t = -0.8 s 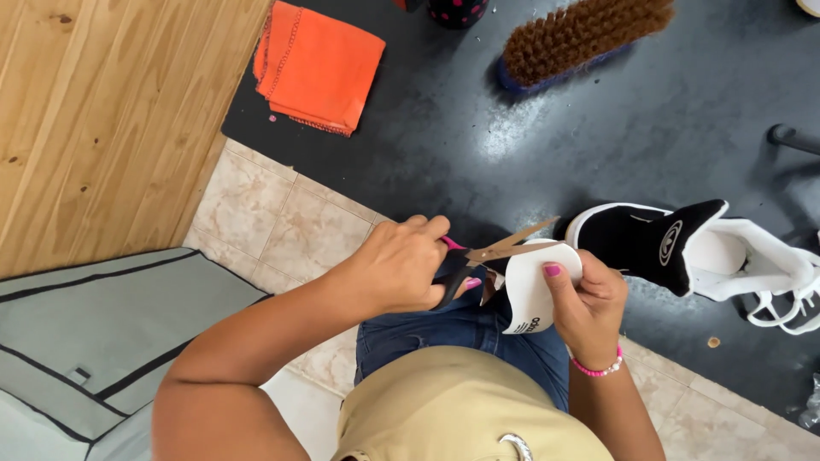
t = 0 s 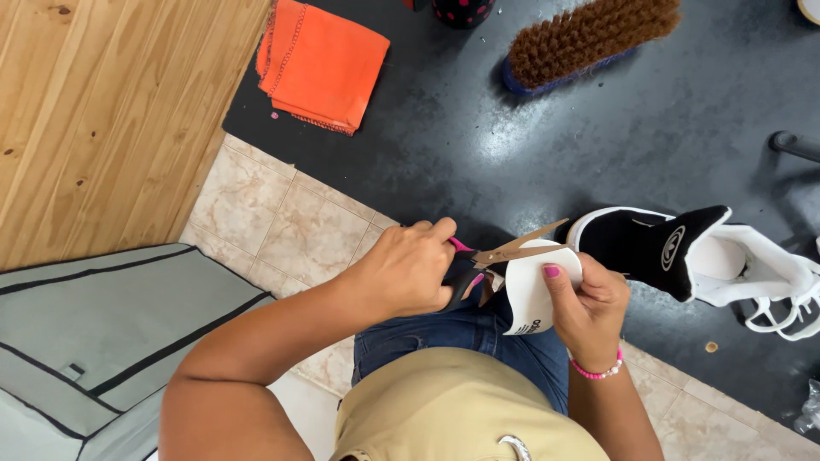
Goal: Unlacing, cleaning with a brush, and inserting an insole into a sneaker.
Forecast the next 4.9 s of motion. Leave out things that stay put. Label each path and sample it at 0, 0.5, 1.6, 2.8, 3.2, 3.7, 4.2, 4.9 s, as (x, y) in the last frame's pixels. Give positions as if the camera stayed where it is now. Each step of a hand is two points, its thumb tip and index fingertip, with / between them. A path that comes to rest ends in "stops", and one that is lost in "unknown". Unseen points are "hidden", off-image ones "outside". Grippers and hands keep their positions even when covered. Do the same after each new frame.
pink and black scissors: (484, 257) (478, 259) (453, 269) (444, 234) (440, 234) (412, 148) (403, 147) (420, 151)
white Adidas insole: (533, 286) (530, 289) (529, 311) (521, 287) (520, 288) (506, 268) (760, 360) (652, 340)
black and white sneaker: (689, 255) (689, 255) (689, 255) (689, 255) (689, 255) (689, 255) (689, 255) (715, 245)
left hand: (440, 282)/(431, 271) (432, 275)/(425, 270) (417, 272)/(402, 264) (401, 241)/(388, 223) (402, 232)/(389, 223) (376, 168)/(361, 149) (365, 159)/(354, 141) (384, 148)/(387, 152)
right hand: (550, 264)/(548, 273) (547, 267)/(544, 276) (522, 280)/(516, 276) (498, 255)/(494, 247) (503, 256)/(503, 254) (519, 232)/(510, 231) (776, 365)/(741, 343) (712, 296)/(704, 289)

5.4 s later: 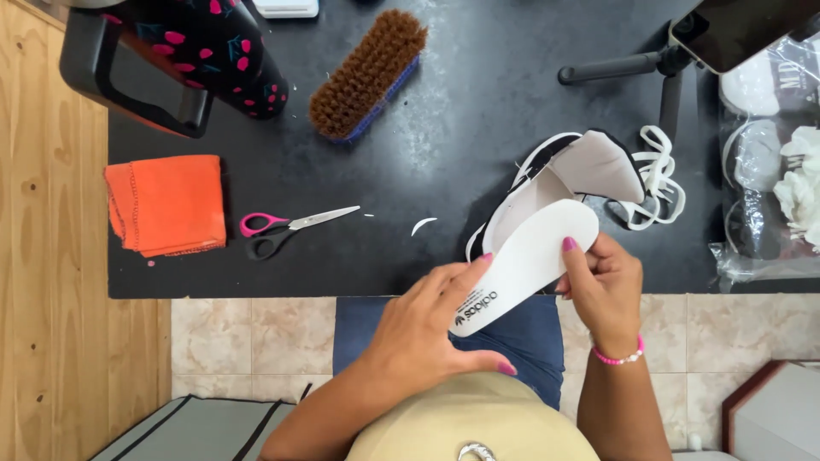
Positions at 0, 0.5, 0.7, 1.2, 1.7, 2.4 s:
white Adidas insole: (525, 264) (516, 259) (486, 261) (413, 219) stops
black and white sneaker: (553, 192) (576, 187) stops
left hand: (510, 371)/(489, 255) (496, 329)/(491, 271) (468, 306)/(468, 256) (324, 245)/(319, 215) (271, 245)/(259, 222) (274, 255)/(254, 245)
right hand: (570, 242)/(559, 247) (552, 247)/(546, 232) (573, 233)/(587, 199) (531, 183)/(530, 181) (577, 224)/(572, 231) (595, 219)/(588, 227)

